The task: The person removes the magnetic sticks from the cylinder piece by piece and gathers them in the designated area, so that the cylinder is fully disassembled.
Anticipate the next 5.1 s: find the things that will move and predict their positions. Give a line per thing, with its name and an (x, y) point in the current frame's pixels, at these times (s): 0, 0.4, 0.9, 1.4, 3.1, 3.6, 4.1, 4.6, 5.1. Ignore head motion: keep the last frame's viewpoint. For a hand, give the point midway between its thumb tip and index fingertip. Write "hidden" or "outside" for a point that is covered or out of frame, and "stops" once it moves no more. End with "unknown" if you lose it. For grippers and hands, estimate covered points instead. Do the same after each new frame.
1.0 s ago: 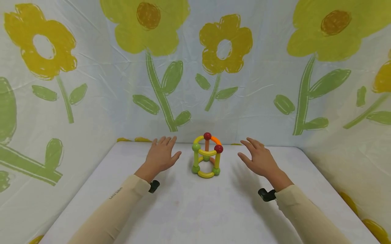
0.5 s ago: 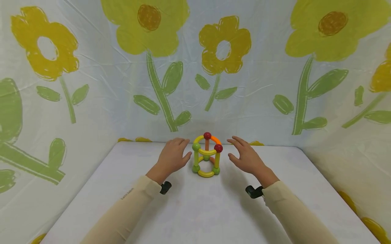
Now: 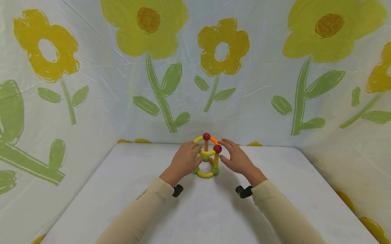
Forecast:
yellow curved magnetic stick: (207, 154) (207, 154) (210, 154) (210, 156) (201, 158) (200, 158) (204, 161) (213, 162) (216, 161)
green magnetic ball: hidden hidden hidden hidden (197, 147) (196, 148) (198, 153) (207, 156) (210, 157)
light green straight magnetic stick: hidden hidden hidden hidden hidden (196, 159) (198, 163) (205, 167) (209, 167)
yellow curved magnetic stick: (198, 139) (198, 139) (198, 139) (198, 140) (199, 139) (198, 140) (195, 145) (197, 151) (199, 153)
left hand: (203, 153) (209, 154) (210, 157) (208, 158) (198, 148) (198, 159) (200, 164) (208, 168) (211, 167)
right hand: (220, 150) (215, 150) (214, 150) (215, 150) (215, 150) (219, 149) (216, 159) (217, 155) (225, 154)

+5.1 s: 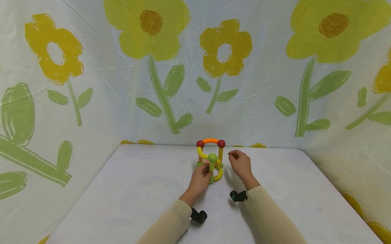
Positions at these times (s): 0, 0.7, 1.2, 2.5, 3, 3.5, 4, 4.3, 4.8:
yellow curved magnetic stick: (219, 163) (223, 159) (224, 157) (268, 158) (307, 174) (311, 177) (314, 179) stops
right hand: (228, 155) (221, 161) (223, 159) (270, 161) (316, 178) (295, 160) (221, 157) (214, 166) (209, 171)

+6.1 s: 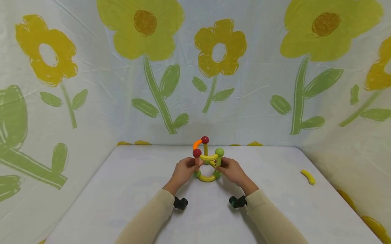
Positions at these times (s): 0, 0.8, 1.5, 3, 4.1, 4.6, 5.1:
yellow curved magnetic stick: (208, 158) (209, 159) (208, 159) hidden (201, 162) stops
left hand: (200, 165) (200, 165) (192, 153) (206, 168) (218, 169) (220, 164) (220, 164)
right hand: (216, 166) (220, 152) (219, 154) (219, 154) (218, 155) (218, 154) (221, 150)

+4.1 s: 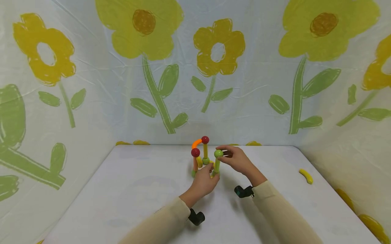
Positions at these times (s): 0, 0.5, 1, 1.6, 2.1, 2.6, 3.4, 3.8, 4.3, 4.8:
green magnetic ball: (218, 154) (218, 154) (219, 151) (254, 148) (275, 156) (281, 161) stops
right hand: (217, 154) (217, 154) (220, 150) (256, 147) (277, 155) (285, 161) (275, 149) (227, 148) (219, 159) (219, 160)

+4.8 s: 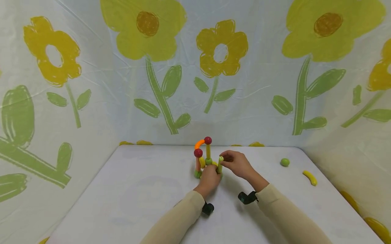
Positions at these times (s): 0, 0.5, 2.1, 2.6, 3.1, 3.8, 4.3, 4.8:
light green straight magnetic stick: (220, 164) (219, 164) (296, 164) (299, 171) (301, 173) (306, 177) stops
left hand: (221, 175) (221, 176) (220, 176) (221, 176) (221, 176) (221, 177) (221, 179) (209, 173)
right hand: (221, 161) (220, 163) (301, 167) (306, 172) (295, 167) (227, 168) (220, 169) (219, 168)

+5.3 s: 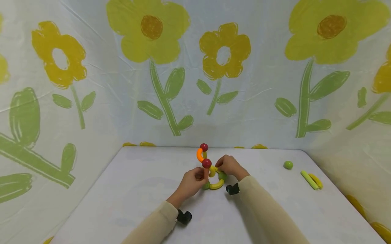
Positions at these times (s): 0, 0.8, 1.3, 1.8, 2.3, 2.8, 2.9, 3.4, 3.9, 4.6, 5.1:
yellow curved magnetic stick: (213, 171) (217, 168) (220, 163) (225, 158) (225, 158) (224, 157) (225, 158) (243, 153) (282, 159) (322, 177) (320, 179)
left hand: (209, 177) (213, 176) (215, 172) (215, 173) (212, 161) (217, 160) stops
right hand: (218, 170) (221, 164) (219, 166) (225, 160) (226, 161) (225, 160) (226, 160) (245, 155) (286, 160) (329, 180) (329, 183)

